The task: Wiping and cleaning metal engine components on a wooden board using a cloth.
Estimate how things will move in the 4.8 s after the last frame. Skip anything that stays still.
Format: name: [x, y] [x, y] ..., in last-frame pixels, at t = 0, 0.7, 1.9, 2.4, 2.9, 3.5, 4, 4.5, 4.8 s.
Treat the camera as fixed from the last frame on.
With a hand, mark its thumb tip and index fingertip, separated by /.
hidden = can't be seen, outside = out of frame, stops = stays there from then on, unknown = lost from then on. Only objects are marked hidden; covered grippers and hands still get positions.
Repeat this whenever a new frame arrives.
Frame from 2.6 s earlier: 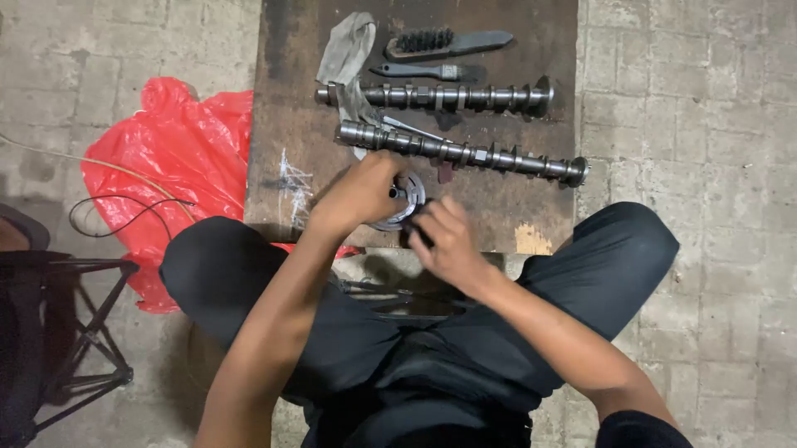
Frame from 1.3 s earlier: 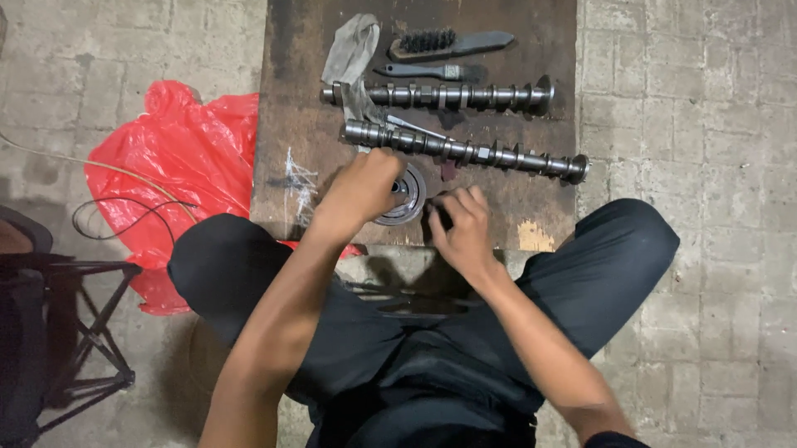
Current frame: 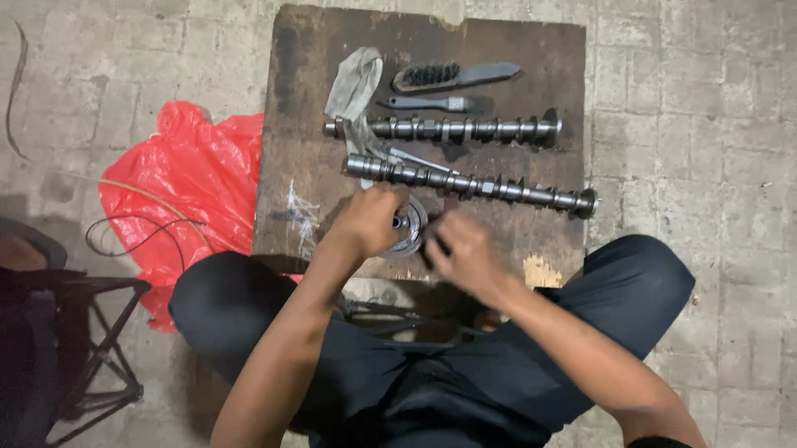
small dark cleaning cloth: [435, 243] [436, 238] [434, 231] [431, 229] [425, 252] [433, 222] [430, 231] [417, 254] [426, 244]
left hand: [401, 231]/[398, 215] [406, 232]/[402, 208] [395, 223]/[408, 201] [396, 226]/[407, 207] [399, 229]/[405, 209] [397, 228]/[401, 222] [393, 232]/[395, 229] stops
right hand: [429, 234]/[433, 234] [433, 230]/[435, 231] [429, 218]/[428, 215] [429, 221]/[428, 216] [423, 246]/[422, 243] [430, 214]/[430, 209] [426, 226]/[427, 223] [416, 255]/[415, 249] [424, 238]/[425, 234]

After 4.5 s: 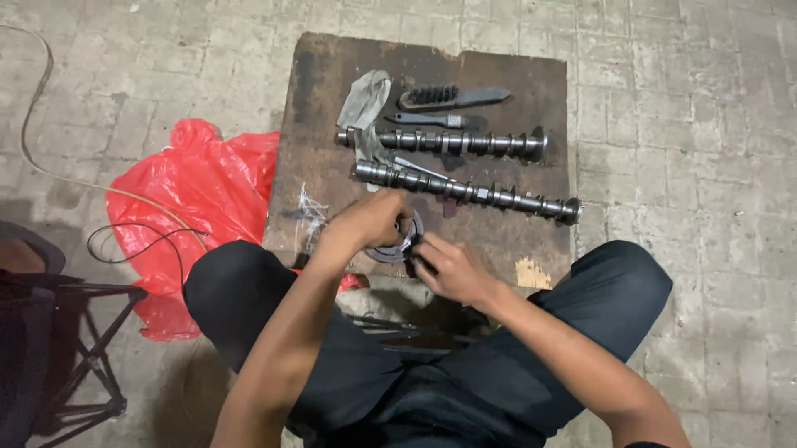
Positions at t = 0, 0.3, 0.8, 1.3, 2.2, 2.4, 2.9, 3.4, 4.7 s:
small dark cleaning cloth: [417, 259] [425, 250] [414, 258] [428, 236] [429, 234] [436, 235] [437, 235] [429, 251] [414, 261]
left hand: [397, 240]/[398, 236] [397, 236]/[399, 232] [397, 240]/[399, 226] [398, 238]/[399, 232] [400, 223]/[400, 209] [400, 224]/[377, 188] [404, 228]/[385, 193] [404, 229]/[391, 190] [407, 229]/[391, 190]
right hand: [417, 259]/[415, 254] [424, 244]/[425, 241] [415, 257]/[421, 261] [429, 234]/[427, 237] [430, 234]/[429, 236] [434, 232]/[432, 229] [429, 227]/[432, 225] [425, 245]/[423, 242] [418, 257]/[414, 256]

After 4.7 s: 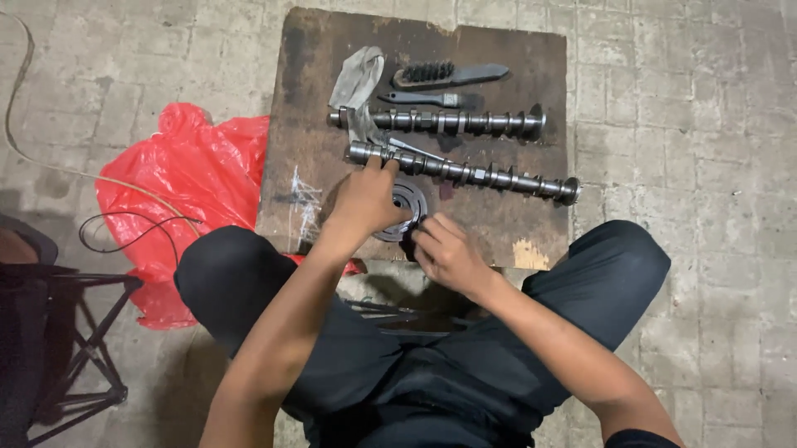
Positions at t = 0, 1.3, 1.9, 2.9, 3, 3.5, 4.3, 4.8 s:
small dark cleaning cloth: [412, 244] [438, 227] [434, 222] [433, 223] [428, 235] [421, 242] [431, 234] [424, 232]
right hand: [416, 239]/[412, 238] [431, 218]/[431, 214] [429, 213]/[429, 209] [424, 211]/[424, 208] [419, 224]/[423, 223] [416, 235]/[417, 236] [427, 226]/[430, 223] [417, 226]/[420, 225]

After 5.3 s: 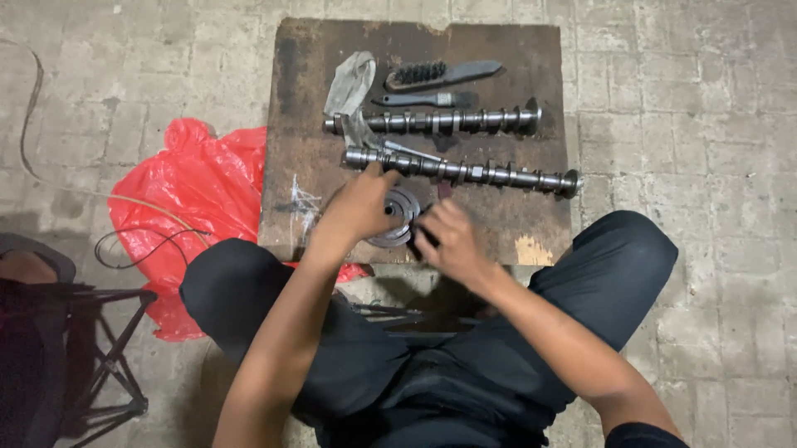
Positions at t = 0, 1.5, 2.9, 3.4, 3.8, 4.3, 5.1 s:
small dark cleaning cloth: [421, 239] [440, 221] [429, 235] [458, 206] [432, 215] [425, 238] [423, 240]
right hand: [415, 226]/[419, 224] [432, 213]/[434, 209] [422, 230]/[422, 225] [445, 205]/[439, 197] [429, 208]/[423, 207] [429, 235]/[421, 233] [428, 228]/[428, 236]

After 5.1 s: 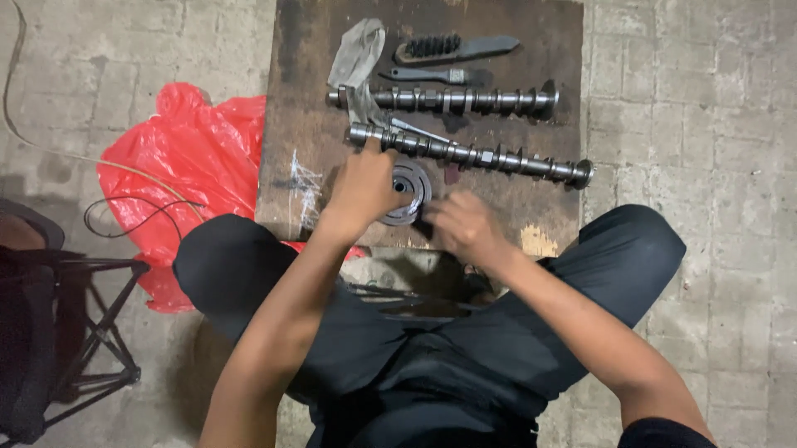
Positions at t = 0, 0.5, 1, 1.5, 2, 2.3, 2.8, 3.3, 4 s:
small dark cleaning cloth: [425, 221] [432, 214] [430, 212] [435, 204] [436, 210] [436, 205] [431, 214] [425, 227] [464, 197]
left hand: [407, 196]/[389, 157] [406, 194]/[389, 154] [399, 190]/[390, 153] [400, 193]/[392, 157] [405, 196]/[391, 157] [407, 196]/[393, 157] [401, 195]/[392, 163] [402, 204]/[401, 168] [406, 200]/[402, 167]
right hand: [430, 210]/[430, 217] [437, 208]/[444, 211] [439, 213]/[444, 212] [442, 211]/[442, 209] [442, 209]/[445, 210] [447, 201]/[450, 206] [441, 212]/[438, 217] [428, 220]/[435, 231] [453, 188]/[458, 191]

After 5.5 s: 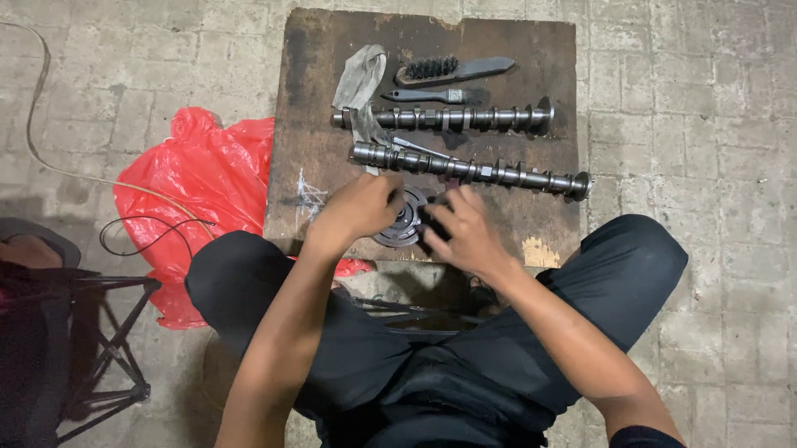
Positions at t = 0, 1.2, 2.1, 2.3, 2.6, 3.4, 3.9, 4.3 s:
round metal cam gear: [397, 215] [437, 210] [421, 213] [427, 209] [417, 215] [471, 189] [466, 191] [410, 212]
left hand: [396, 200]/[399, 187] [425, 208]/[440, 196] [394, 169]/[410, 167] [391, 165]/[404, 156] [390, 164]/[403, 154] [397, 160]/[408, 155] [400, 160]/[409, 154] [395, 150]/[406, 144]
right hand: [427, 225]/[429, 212] [424, 244]/[447, 168] [417, 243]/[420, 185] [412, 232]/[424, 177] [410, 240]/[420, 188] [520, 160]/[453, 177] [506, 165]/[449, 178] [401, 237]/[413, 188]

